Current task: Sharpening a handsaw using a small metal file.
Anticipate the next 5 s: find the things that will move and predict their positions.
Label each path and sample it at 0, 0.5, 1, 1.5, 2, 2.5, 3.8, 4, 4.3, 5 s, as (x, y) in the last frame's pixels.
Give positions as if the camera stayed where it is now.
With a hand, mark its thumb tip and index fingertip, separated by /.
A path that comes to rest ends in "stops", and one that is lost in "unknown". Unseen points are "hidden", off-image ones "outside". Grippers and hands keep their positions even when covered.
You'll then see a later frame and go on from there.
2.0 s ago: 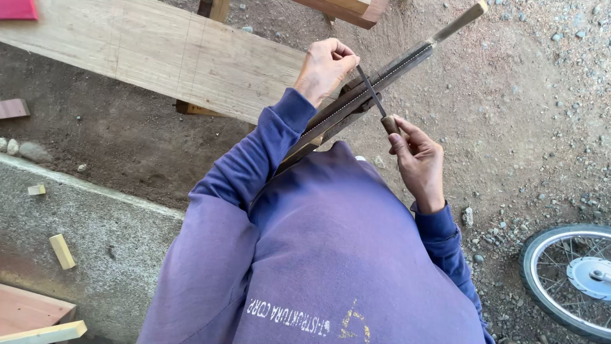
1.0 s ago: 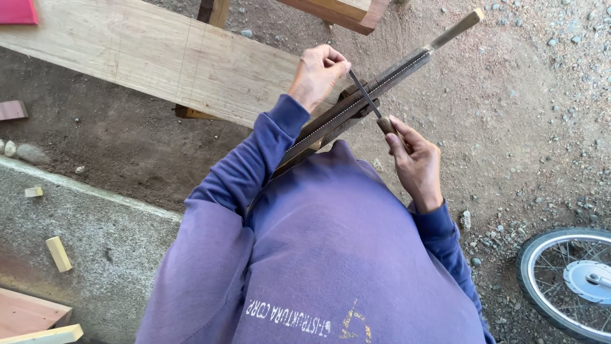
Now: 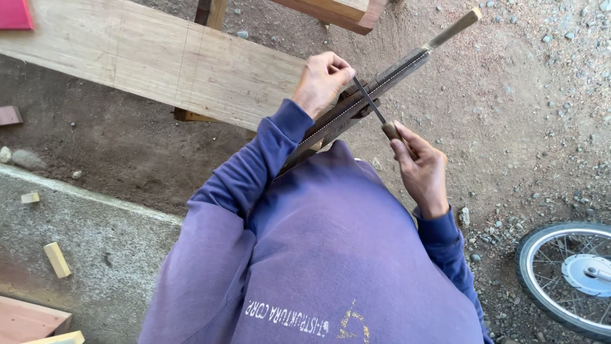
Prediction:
small metal file with wooden handle: (380, 117) (378, 116) (379, 123) (379, 119) (378, 119) (378, 114) (369, 97) (376, 102) (378, 110) (378, 108)
left hand: (353, 72)/(349, 71) (353, 73)/(349, 73) (354, 79)/(350, 80) (352, 76)/(348, 76) (351, 76)/(348, 76) (350, 73)/(346, 72) (339, 54)/(335, 54) (347, 56)/(344, 58) (351, 65)/(347, 65) (351, 61)/(347, 61)
right hand: (394, 143)/(398, 123) (393, 145)/(397, 126) (393, 151)/(398, 131) (393, 147)/(396, 128) (391, 147)/(395, 127) (391, 143)/(397, 123) (382, 123)/(387, 103) (389, 131)/(393, 109) (391, 137)/(396, 118) (390, 135)/(396, 115)

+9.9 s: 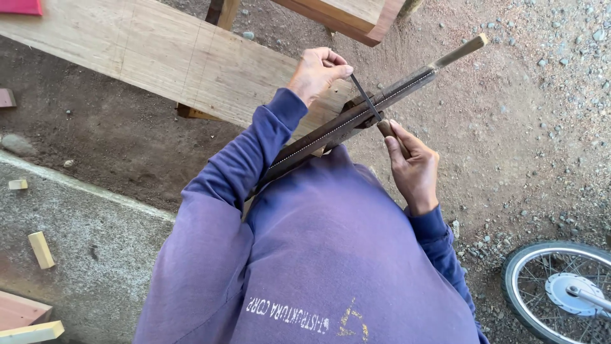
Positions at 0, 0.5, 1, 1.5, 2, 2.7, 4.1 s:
small metal file with wooden handle: (375, 112) (377, 110) (375, 112) (376, 114) (379, 120) (378, 116) (380, 128)
left hand: (350, 69)/(345, 66) (352, 68)/(347, 66) (352, 69)/(347, 68) (353, 71)/(348, 71) (355, 78)/(350, 74) (354, 74)/(349, 70) (357, 85)/(349, 81)
right hand: (389, 139)/(394, 121) (390, 138)/(395, 120) (388, 139)/(394, 121) (389, 141)/(395, 122) (393, 147)/(398, 128) (392, 142)/(397, 124) (392, 156)/(400, 138)

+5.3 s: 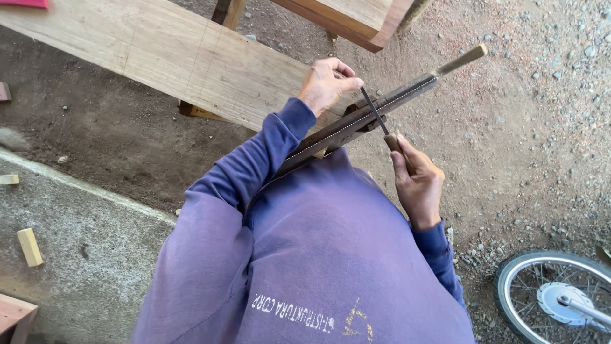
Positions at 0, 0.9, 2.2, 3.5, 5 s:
left hand: (361, 84)/(352, 79) (360, 75)/(344, 64) (359, 76)/(343, 56) (360, 76)/(344, 56) (365, 87)/(346, 62)

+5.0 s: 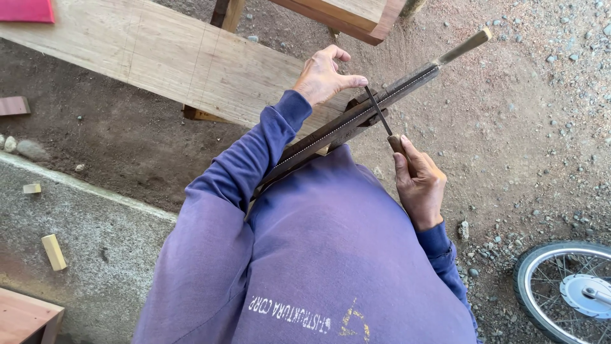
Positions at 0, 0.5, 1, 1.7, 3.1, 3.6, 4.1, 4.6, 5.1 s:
small metal file with wooden handle: (386, 126) (384, 124) (385, 122) (382, 113) (381, 113) (380, 111) (378, 104) (382, 128) (385, 128)
left hand: (366, 84)/(346, 60) (363, 82)/(343, 58) (365, 81)/(346, 58) (360, 73)/(341, 52) (360, 72)/(340, 53) (358, 71)/(339, 50) (356, 61)/(338, 49) (360, 86)/(346, 59) (366, 86)/(347, 59)
right hand: (396, 155)/(405, 136) (395, 151)/(402, 133) (396, 151)/(403, 134) (393, 141)/(400, 123) (391, 140)/(396, 122) (390, 139)/(395, 121) (388, 132)/(396, 113) (393, 158)/(401, 139) (395, 156)/(404, 139)

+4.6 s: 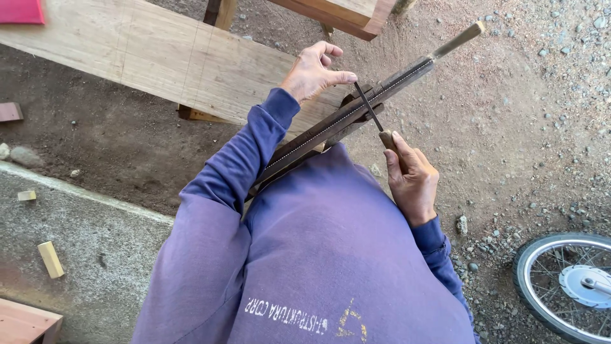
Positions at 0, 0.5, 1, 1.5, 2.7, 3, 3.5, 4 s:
small metal file with wooden handle: (377, 122) (380, 123) (380, 118) (376, 111) (380, 118) (376, 107) (376, 112) (374, 112)
left hand: (354, 81)/(340, 55) (360, 80)/(340, 55) (358, 74)/(338, 49) (356, 70)/(336, 51) (361, 76)/(339, 51) (356, 62)/(334, 49) (356, 66)/(334, 50) (354, 69)/(332, 46)
right hand: (388, 152)/(396, 132) (391, 150)/(399, 133) (389, 145)/(396, 127) (385, 140)/(393, 121) (388, 146)/(397, 128) (385, 136)/(392, 117) (385, 140)/(393, 122) (384, 141)/(392, 121)

